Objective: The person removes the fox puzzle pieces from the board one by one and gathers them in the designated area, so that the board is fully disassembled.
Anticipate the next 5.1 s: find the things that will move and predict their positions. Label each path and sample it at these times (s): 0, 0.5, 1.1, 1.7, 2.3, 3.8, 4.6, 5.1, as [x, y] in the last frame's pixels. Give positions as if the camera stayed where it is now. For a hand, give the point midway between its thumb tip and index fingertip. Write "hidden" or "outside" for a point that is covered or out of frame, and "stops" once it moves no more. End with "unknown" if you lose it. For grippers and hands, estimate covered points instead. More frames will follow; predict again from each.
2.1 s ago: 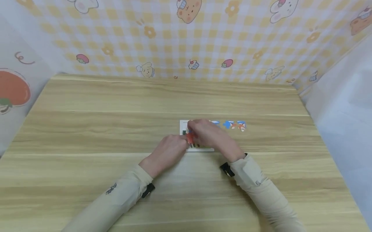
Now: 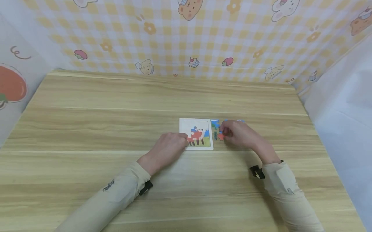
right hand: [222, 136] [222, 137] [221, 136] [221, 136] [219, 135] [194, 133] [195, 132] [196, 129]

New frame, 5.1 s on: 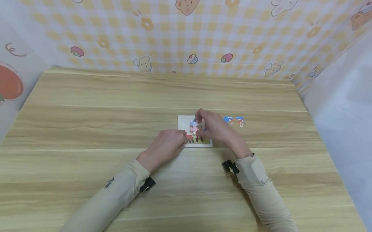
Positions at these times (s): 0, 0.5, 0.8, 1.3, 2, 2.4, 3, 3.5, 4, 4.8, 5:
puzzle piece with red fox body and blue tab: [195, 127] [209, 123] [219, 127] [227, 130] [228, 131] [229, 132] [230, 132] [230, 132] [231, 132] hidden hidden
right hand: [195, 127] [211, 123] [222, 126] [230, 129] [231, 130] [232, 131] [232, 132] [232, 132] [235, 129] [206, 129] [205, 131]

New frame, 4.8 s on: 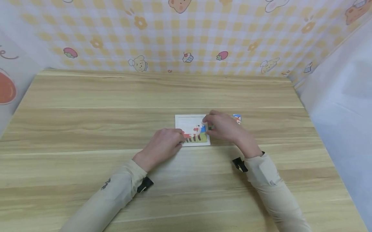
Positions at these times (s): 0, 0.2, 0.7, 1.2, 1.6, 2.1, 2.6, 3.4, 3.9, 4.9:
puzzle piece with white fox chest and blue sky: [200, 129] [200, 129] [201, 129] [201, 129] [200, 128] [200, 128] [201, 128] [208, 126] [213, 125] [235, 125]
right hand: [203, 128] [202, 129] [202, 131] [203, 130] [202, 130] [202, 130] [202, 130] [211, 126] [216, 127] [239, 127]

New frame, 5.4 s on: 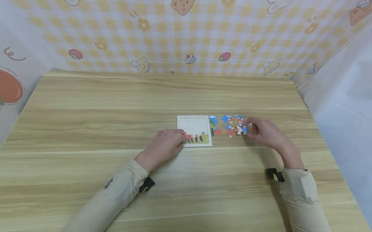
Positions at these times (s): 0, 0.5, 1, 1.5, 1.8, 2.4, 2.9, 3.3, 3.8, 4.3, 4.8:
left hand: [181, 145] [180, 145] [180, 145] [182, 143] [181, 134] [179, 134] unknown
right hand: [245, 131] [246, 132] [246, 132] [245, 133] [246, 132] [221, 129] [197, 130] [186, 136] stops

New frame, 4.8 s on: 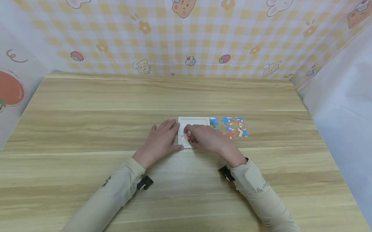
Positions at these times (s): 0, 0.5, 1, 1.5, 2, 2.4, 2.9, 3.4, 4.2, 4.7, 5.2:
puzzle corner piece with fox hind leg and grass: [186, 139] [186, 139] [186, 138] [188, 136] [208, 130] [217, 136] [219, 142] [218, 146] [219, 147] hidden hidden
right hand: [186, 140] [186, 140] [184, 141] [188, 137] [209, 131] [217, 137] [219, 143] [219, 147] [219, 147] [211, 144] [197, 145]

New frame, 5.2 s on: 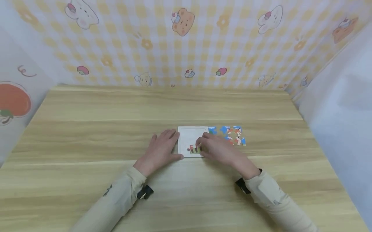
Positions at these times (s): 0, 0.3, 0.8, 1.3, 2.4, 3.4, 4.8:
puzzle piece with dark fox legs on grass: [195, 149] [194, 150] [194, 150] [194, 150] [195, 150] [194, 150] [231, 152]
right hand: [197, 152] [196, 152] [196, 153] [197, 152] [197, 152] [198, 150] [236, 151]

